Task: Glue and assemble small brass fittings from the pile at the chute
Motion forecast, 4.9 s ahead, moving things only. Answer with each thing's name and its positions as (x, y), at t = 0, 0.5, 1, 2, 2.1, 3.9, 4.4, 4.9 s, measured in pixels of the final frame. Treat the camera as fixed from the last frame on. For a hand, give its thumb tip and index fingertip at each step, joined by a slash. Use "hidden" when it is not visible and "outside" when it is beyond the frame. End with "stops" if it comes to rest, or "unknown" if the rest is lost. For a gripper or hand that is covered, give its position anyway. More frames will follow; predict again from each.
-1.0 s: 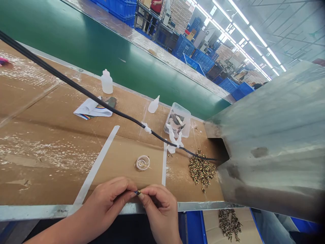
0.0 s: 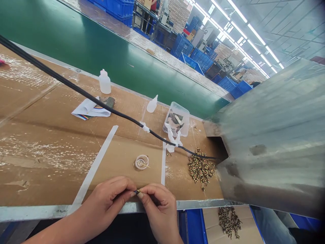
brass fitting with dark blue tip: (137, 192) (137, 192) (138, 191) (139, 191) (139, 191) (127, 124) stops
small dark blue cap: hidden hidden hidden hidden hidden hidden (153, 195) (144, 193)
left hand: (132, 191)/(134, 197) (132, 191)/(134, 198) (133, 191)/(135, 195) (139, 193)/(138, 198) (139, 193)/(138, 198) (116, 176)/(120, 168) (133, 199)/(137, 189) (135, 196)/(140, 195)
right hand: (141, 193)/(136, 197) (141, 193)/(137, 197) (143, 193)/(138, 195) (146, 189)/(142, 194) (146, 189)/(142, 194) unknown

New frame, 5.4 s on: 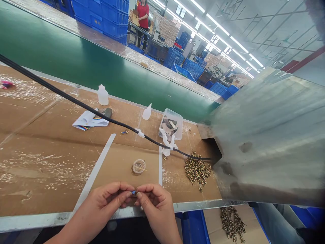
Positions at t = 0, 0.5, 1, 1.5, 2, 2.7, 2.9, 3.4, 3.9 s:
small dark blue cap: (134, 193) (134, 192) (130, 183) (129, 182) (129, 179) (129, 180) (129, 182) stops
wooden toothpick: (140, 167) (140, 167) (140, 167) (140, 167) (142, 175) (137, 182) (138, 180) (144, 166) (146, 172)
left hand: (131, 193)/(136, 194) (131, 191)/(135, 191) (128, 187)/(130, 186) (127, 183)/(130, 184) (127, 181)/(130, 181) (127, 182)/(131, 181) (127, 184)/(130, 183) stops
right hand: (137, 193)/(136, 193) (138, 192)/(134, 194) (147, 179)/(146, 180) (145, 169)/(141, 169) (155, 172)/(151, 177) (149, 181)/(144, 185) (150, 180)/(146, 183) (153, 166)/(149, 168) (157, 166)/(155, 171)

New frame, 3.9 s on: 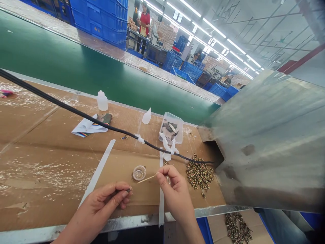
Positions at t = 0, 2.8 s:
small dark blue cap: (128, 191) (135, 195)
wooden toothpick: (147, 179) (140, 173)
left hand: (126, 192)/(130, 193) (133, 200)/(132, 195)
right hand: (157, 173)/(155, 178) (178, 180)/(174, 181)

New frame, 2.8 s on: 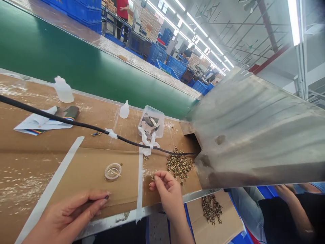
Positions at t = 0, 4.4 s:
left hand: (104, 203)/(105, 198) outside
right hand: (156, 175)/(153, 176) outside/(278, 238)

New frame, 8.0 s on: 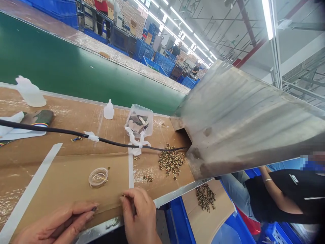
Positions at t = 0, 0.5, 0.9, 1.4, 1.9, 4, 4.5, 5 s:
small dark blue cap: hidden (96, 210) (96, 211) (96, 213) (98, 217) (99, 226) stops
small brass fitting: (123, 196) (108, 204) (99, 210) (99, 210) (101, 216) (102, 224) stops
right hand: (127, 197)/(122, 195) (107, 204)/(110, 204) (100, 211)/(102, 212) (99, 212)/(102, 215) (107, 216)/(102, 223) (103, 227)/(100, 228) (102, 226)/(99, 229) (103, 228)/(98, 232)

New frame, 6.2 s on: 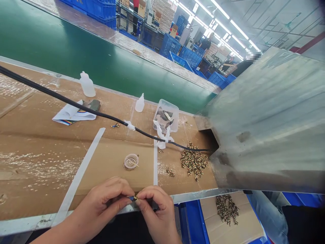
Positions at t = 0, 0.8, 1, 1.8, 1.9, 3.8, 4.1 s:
small brass fitting: (135, 198) (133, 204) (133, 204) (135, 200) (135, 200) hidden hidden
right hand: (139, 198)/(136, 202) (139, 211)/(134, 207) (139, 211)/(135, 207) (138, 202)/(135, 207) (137, 202)/(135, 207) (178, 183)/(176, 180) (172, 176)/(174, 166)

